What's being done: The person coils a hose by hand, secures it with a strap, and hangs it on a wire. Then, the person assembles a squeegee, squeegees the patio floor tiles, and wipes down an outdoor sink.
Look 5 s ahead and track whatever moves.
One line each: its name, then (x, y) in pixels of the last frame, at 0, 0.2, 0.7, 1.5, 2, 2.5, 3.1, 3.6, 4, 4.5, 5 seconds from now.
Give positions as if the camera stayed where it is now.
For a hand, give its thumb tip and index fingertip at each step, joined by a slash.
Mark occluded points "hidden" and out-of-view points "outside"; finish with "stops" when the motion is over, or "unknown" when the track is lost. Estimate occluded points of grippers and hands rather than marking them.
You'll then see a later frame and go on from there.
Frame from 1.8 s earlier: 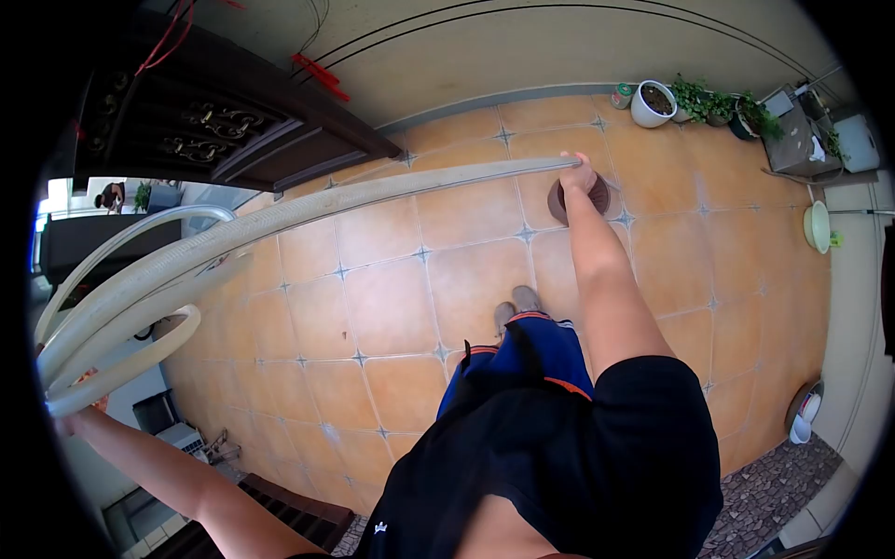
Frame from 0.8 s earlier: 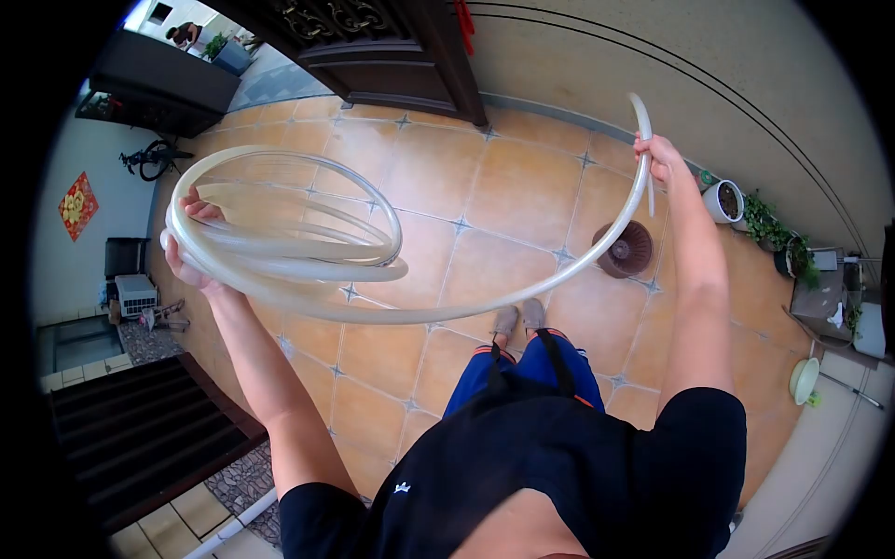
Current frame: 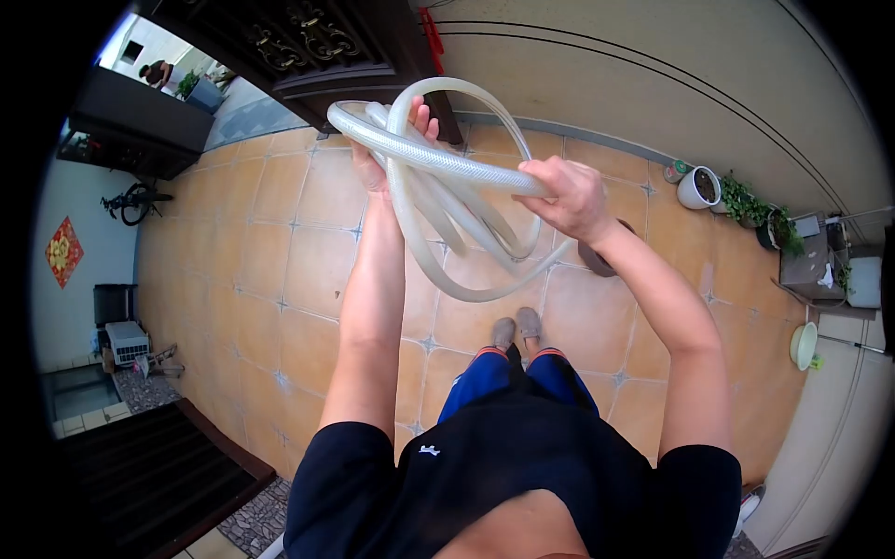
translucent white hose: (441, 189) (471, 182) (457, 145) (482, 139) (392, 110) (337, 92) (342, 91) (341, 81) (345, 78) (349, 77) (333, 129)
red fabric strap: (432, 39) (432, 39) (432, 39) (432, 39) (432, 39) (432, 39) (428, 39) (448, 42) (469, 40) (455, 44) (464, 40)
left hand: (342, 132)/(404, 100) (346, 107)/(418, 79) (382, 96)/(428, 76) (399, 136)/(450, 89) (302, 117)/(332, 84) (267, 98)/(272, 89) (262, 88)/(262, 90) (268, 76)/(268, 76) (275, 75)/(277, 76) (285, 87)/(288, 89) (290, 177)/(295, 166)
right hand: (526, 187)/(534, 162) (502, 256)/(502, 227) (496, 203)/(500, 178) (497, 147)/(477, 113) (464, 68)/(457, 55) (446, 32)/(444, 32) (429, 23)/(428, 23) (442, 25)/(440, 24) (456, 18)/(451, 19) (450, 20)/(448, 20) (463, 16)/(460, 18)

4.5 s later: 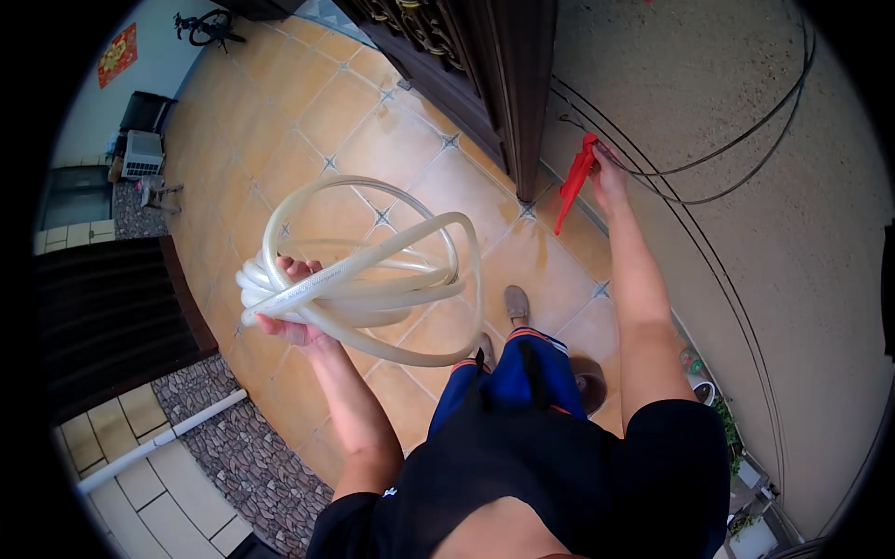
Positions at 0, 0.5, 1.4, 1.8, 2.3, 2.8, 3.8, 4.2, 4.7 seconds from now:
translucent white hose: (364, 279) (355, 292) (336, 335) (388, 313) (367, 318) stops
red fabric strap: (578, 175) (592, 171) (581, 168) (570, 156) (554, 139) (569, 138) (584, 228) (578, 226) (585, 220)
left hand: (261, 323)/(276, 260) (281, 319)/(294, 282) (370, 324)/(371, 323) (429, 307)/(411, 307) (418, 320)/(412, 312) (533, 191)/(530, 175) (584, 200)/(584, 196) (575, 197)/(572, 194) (581, 190)/(580, 190)
right hand: (594, 148)/(593, 144) (615, 149)/(611, 143) (609, 130)/(598, 122) (560, 137)/(569, 122) (591, 134)/(606, 122) (581, 130)/(584, 126) (593, 207)/(592, 198) (590, 202)/(607, 194) (606, 206)/(618, 202)

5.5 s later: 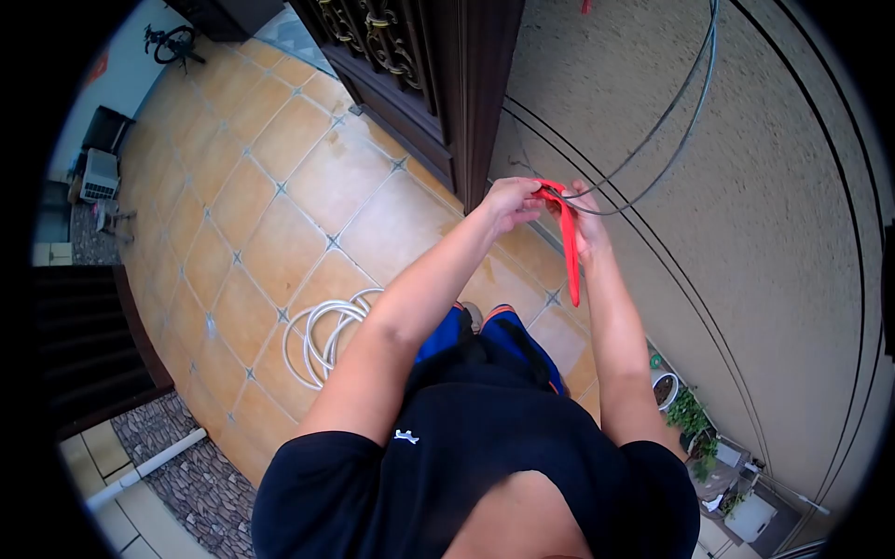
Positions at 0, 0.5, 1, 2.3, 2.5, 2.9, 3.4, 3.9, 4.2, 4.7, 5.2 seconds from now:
translucent white hose: (324, 338) (324, 338) (324, 338) (324, 338) (324, 338) (324, 338) (324, 338) (356, 353) (377, 361) (386, 359) (387, 366)
red fabric strap: (565, 224) (560, 201) (545, 178) (604, 254) (586, 293) (494, 322) (453, 371) (442, 370) (453, 372) stops
left hand: (535, 181)/(538, 186) (518, 171)/(518, 170) (514, 182)/(514, 168) (352, 382)/(341, 353) (338, 396)/(325, 380) (339, 441)/(332, 430) (344, 416)/(331, 401) (386, 370)/(378, 361) (426, 377)/(420, 364) (333, 381)/(325, 388) (358, 396)/(360, 397)
right hand: (564, 191)/(569, 180) (561, 193)/(556, 173) (580, 179)/(575, 173) (604, 257)/(586, 263) (588, 301)/(585, 308) (482, 307)/(483, 310) (460, 373)/(464, 367) (405, 352)/(417, 345) (428, 373)/(427, 364) (424, 352)/(434, 340) (418, 354)/(428, 340)

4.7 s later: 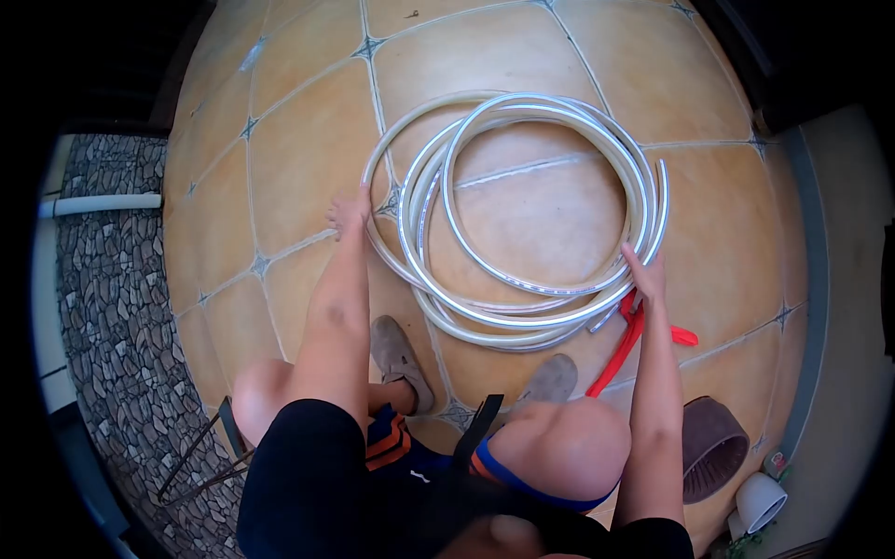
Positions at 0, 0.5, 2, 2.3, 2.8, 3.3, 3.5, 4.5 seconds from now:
translucent white hose: (517, 217) (515, 227) (543, 226) (552, 226) (548, 225) (556, 223) (555, 220) (563, 223)
red fabric strap: (632, 330) (631, 324) (645, 314) (644, 337) (622, 340) (700, 278) (682, 269) (660, 264)
left hand: (373, 188)/(347, 196) (402, 253)/(403, 259) (458, 324)/(464, 331) (469, 317)/(476, 323) (496, 337)/(480, 359) (614, 248)/(618, 247) (637, 255)/(641, 259) (603, 208)/(613, 210)
right hand: (625, 252)/(646, 244) (625, 243)/(644, 234) (654, 280)/(662, 283) (646, 319)/(648, 318) (628, 324)/(638, 331) (695, 274)/(701, 270) (663, 269)/(660, 264) (693, 298)/(696, 303)

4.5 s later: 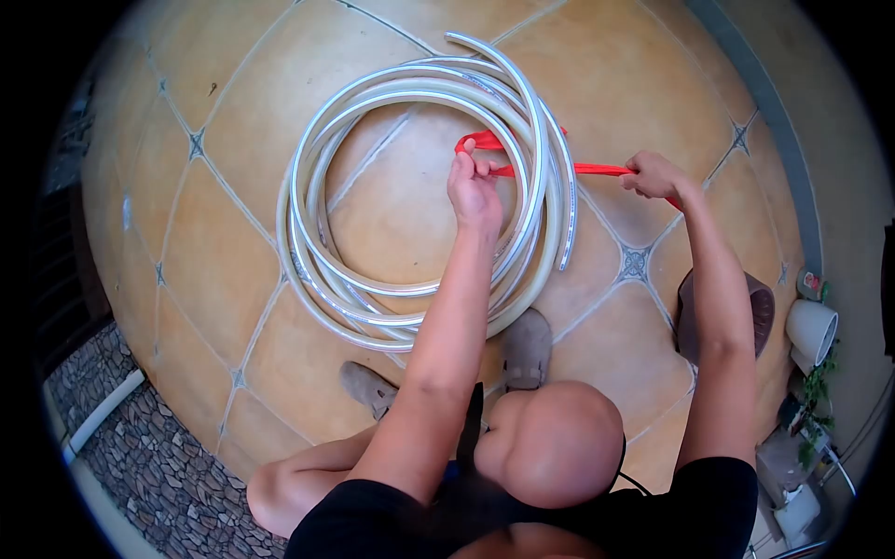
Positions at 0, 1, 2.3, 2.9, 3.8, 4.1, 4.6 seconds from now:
red fabric strap: (559, 168) (559, 162) (546, 148) (570, 121) (542, 193) (546, 161) (555, 163)
left hand: (458, 151)/(470, 145) (531, 160)/(526, 151) (498, 102)/(491, 84) (592, 122)/(590, 106) (538, 144)/(551, 143) (499, 135)/(503, 135) (534, 133)/(534, 155)
right hand: (623, 182)/(631, 183) (562, 154)/(545, 138) (617, 112)/(611, 133) (538, 155)/(536, 139) (558, 162)/(556, 155) (563, 173)/(570, 173) (610, 126)/(595, 142)

